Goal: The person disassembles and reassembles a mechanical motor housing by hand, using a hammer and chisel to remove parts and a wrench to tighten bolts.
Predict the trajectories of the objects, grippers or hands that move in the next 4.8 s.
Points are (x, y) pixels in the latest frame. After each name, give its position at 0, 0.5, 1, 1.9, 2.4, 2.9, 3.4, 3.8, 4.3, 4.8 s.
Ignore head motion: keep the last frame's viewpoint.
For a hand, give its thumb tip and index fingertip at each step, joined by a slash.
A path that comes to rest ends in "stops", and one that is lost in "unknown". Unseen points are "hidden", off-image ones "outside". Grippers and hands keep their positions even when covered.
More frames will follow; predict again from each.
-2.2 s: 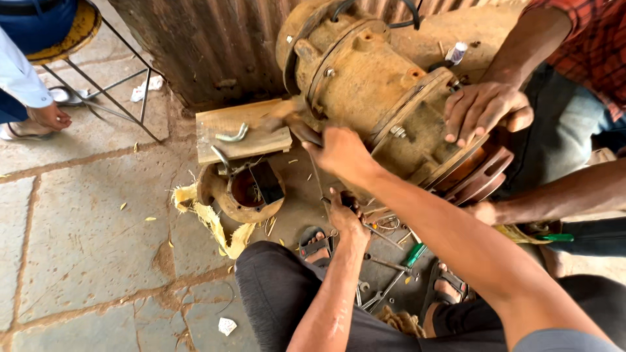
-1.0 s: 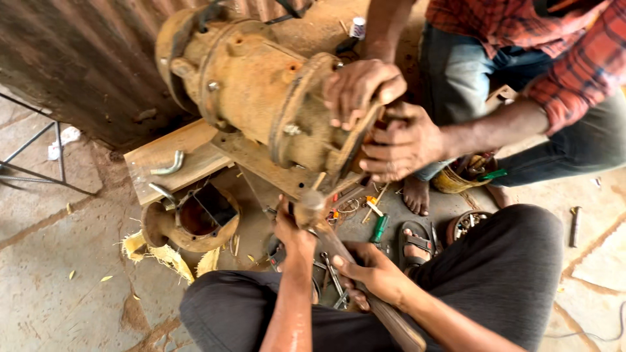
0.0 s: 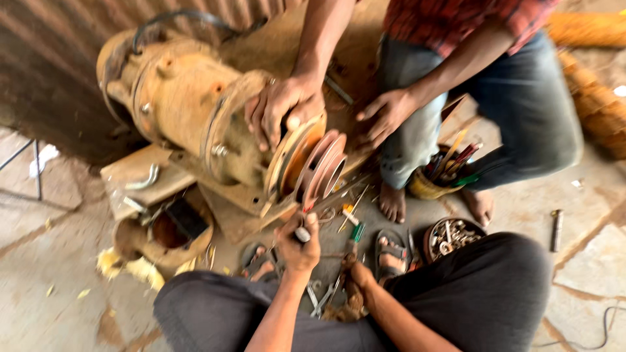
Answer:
wooden-handled sledge hammer: (350, 279) (339, 265) (338, 265) (344, 269) (347, 269) (347, 269) (409, 246) (488, 300) (466, 328) outside
flat steel chisel: (301, 231) (323, 241) (323, 245) (327, 250) (332, 247) (348, 253) (375, 262) (361, 228) (354, 231) (351, 234)
reddish-brown round impeller: (323, 168) (323, 168) (326, 161) (335, 161) (329, 166) stops
left hand: (312, 217)/(308, 224) (344, 237)/(340, 248) (336, 241)/(336, 246) (340, 243)/(339, 249) (345, 242)/(341, 248) (353, 241)/(343, 247) (404, 250)/(382, 249) (408, 247)/(381, 257) (397, 248)/(371, 252) (385, 240)/(364, 246)
right hand: (343, 263)/(340, 267) (353, 239)/(357, 247) (352, 122)/(342, 129) (355, 122)/(346, 122) (339, 155)/(332, 138) (378, 192)/(374, 184) (400, 273)/(386, 286) (471, 332)/(434, 300) outside/(412, 316) outside/(378, 327)

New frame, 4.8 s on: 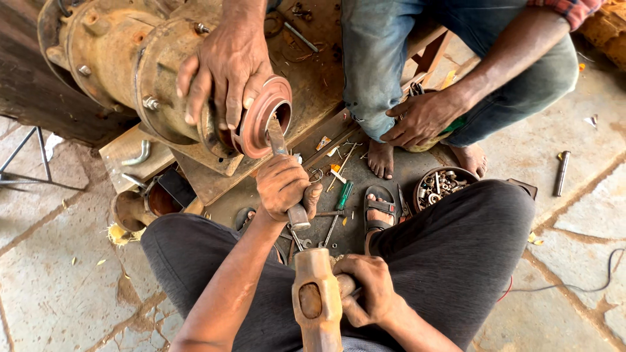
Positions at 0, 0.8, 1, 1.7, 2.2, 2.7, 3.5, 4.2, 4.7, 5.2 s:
wooden-handled sledge hammer: (331, 291) (334, 327) (311, 259) (322, 302) (320, 297) (318, 287) (313, 294) (307, 262) (313, 344) (306, 259)
flat steel chisel: (288, 173) (282, 169) (278, 154) (278, 169) (285, 174) (278, 168) (276, 171) (276, 164) stops
left hand: (322, 176)/(305, 185) (304, 166)/(297, 179) (290, 149)/(289, 164) (301, 168)/(288, 183) (328, 206)/(298, 199) (318, 197)/(293, 193) (323, 189)/(292, 195) (316, 178)/(289, 186) (314, 175)/(287, 184) (312, 170)/(288, 180)
right hand: (336, 294)/(337, 269) (334, 297)/(338, 283) (323, 284)/(335, 267) (328, 290)/(336, 282) (320, 291)/(334, 275) (319, 287)/(336, 268) (313, 294)/(330, 274) (317, 288)/(333, 275) (313, 314)/(323, 295) (312, 287)/(333, 276)

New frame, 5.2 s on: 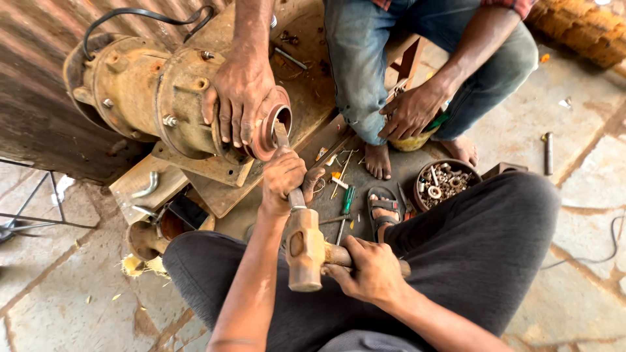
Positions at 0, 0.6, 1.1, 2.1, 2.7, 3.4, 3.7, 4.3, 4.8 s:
wooden-handled sledge hammer: (323, 252) (329, 271) (347, 247) (344, 226) (343, 224) (340, 221) (342, 214) (340, 222) (334, 217)
flat steel chisel: (289, 166) (283, 169) (289, 170) (328, 244) hidden hidden hidden (321, 250) (321, 250)
rusty tan motor housing: (152, 96) (152, 96) (152, 96) (152, 96) (152, 96) (152, 96) (152, 96) (152, 96) (199, 114)
left hand: (319, 167)/(300, 178) (317, 168)/(301, 180) (318, 173)/(305, 175) (341, 239)/(335, 237) (344, 243)/(341, 238) (346, 243)/(340, 241) (341, 242)/(339, 242) (220, 210)/(229, 196) (171, 102)/(129, 99)
right hand: (332, 277)/(350, 264) (338, 281)/(350, 265) (346, 259)/(353, 245) (341, 225)/(349, 231) (340, 223)/(346, 226) (338, 222)/(343, 223) (337, 216)/(341, 217) (349, 235)/(357, 238) (352, 225)/(357, 225)

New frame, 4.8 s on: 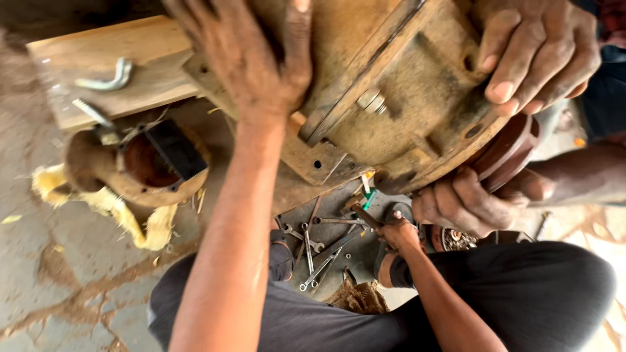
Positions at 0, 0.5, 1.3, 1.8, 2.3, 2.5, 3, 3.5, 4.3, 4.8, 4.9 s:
rusty tan motor housing: (347, 54) (304, 56) (290, 46) (285, 51) (271, 48) (274, 47) (287, 73) (259, 86) (338, 5) (322, 41) (313, 91)
left hand: (299, 4)/outside (217, 14)/outside (189, 3)/outside (148, 6)/outside outside outside outside outside (214, 144)/(197, 111) (240, 143)/(180, 115) (250, 139)/(191, 102)
right hand: (378, 227)/(380, 228) (380, 226)/(384, 230) (385, 230)/(389, 234) (387, 238)/(394, 245) (352, 247)/(351, 238) (380, 245)/(387, 250) (379, 129)/(389, 124) (436, 50)/(443, 42) outside (413, 141)/(411, 138) (369, 187)/(373, 182)

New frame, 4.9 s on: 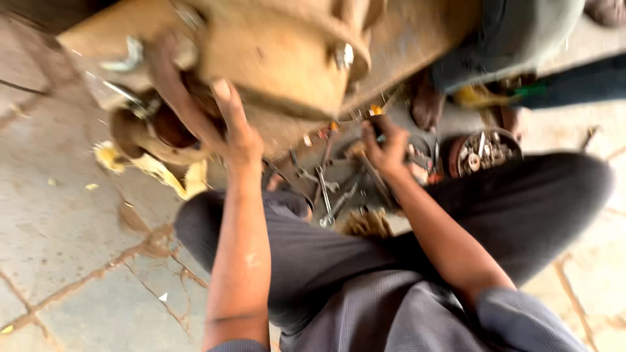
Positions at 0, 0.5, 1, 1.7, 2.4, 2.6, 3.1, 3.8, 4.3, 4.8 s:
rusty tan motor housing: (284, 44) (284, 72) outside outside outside outside outside outside outside outside
silver double-ended ring wrench: (324, 193) (329, 213) (339, 179) (412, 92) (412, 112) (416, 116) (373, 158) (415, 68) (420, 53) (404, 61)
left hand: (225, 91)/(176, 61) (262, 109)/(221, 61) (262, 100)/(214, 67) (325, 93)/(304, 77) (315, 78)/(309, 74) (317, 78)/(308, 74) (335, 76)/(319, 80) outside outside outside
right hand: (364, 138)/(368, 134) (325, 194)/(328, 192) (335, 167)/(339, 165) (478, 74)/(449, 78) (472, 98)/(445, 103) (412, 110)/(393, 106) (375, 140)/(373, 149) (365, 92)/(349, 71) (382, 71)/(360, 59) (373, 95)/(355, 71)

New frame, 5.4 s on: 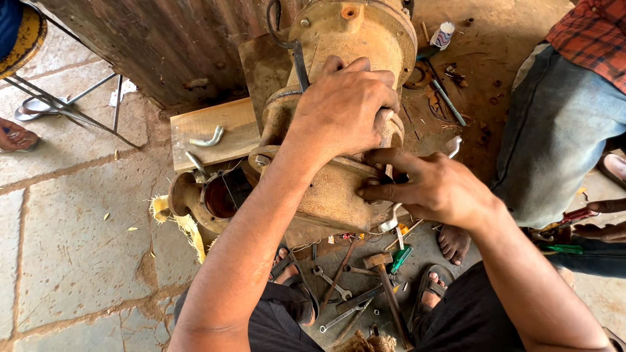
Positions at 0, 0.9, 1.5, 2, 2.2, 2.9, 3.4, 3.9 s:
rusty tan motor housing: (333, 103) (334, 102) (338, 102) (344, 99) (347, 100) (346, 98) (347, 95) (354, 95)
silver double-ended ring wrench: (420, 186) (421, 183) (426, 184) (424, 183) (427, 188) (423, 188) (432, 194) (441, 138)
left hand: (378, 119)/(386, 116) (381, 116)/(386, 115) (379, 115)/(387, 114) (381, 117)/(391, 116) (383, 115)/(392, 115) (383, 114)/(392, 113) (380, 112)/(387, 110) (386, 187)/(367, 174)
right hand: (402, 200)/(367, 192) (405, 200)/(367, 192) (409, 202)/(366, 190) (405, 203)/(368, 189) (407, 207)/(368, 193) (394, 206)/(366, 191) (398, 189)/(385, 181) (425, 98)/(419, 112)

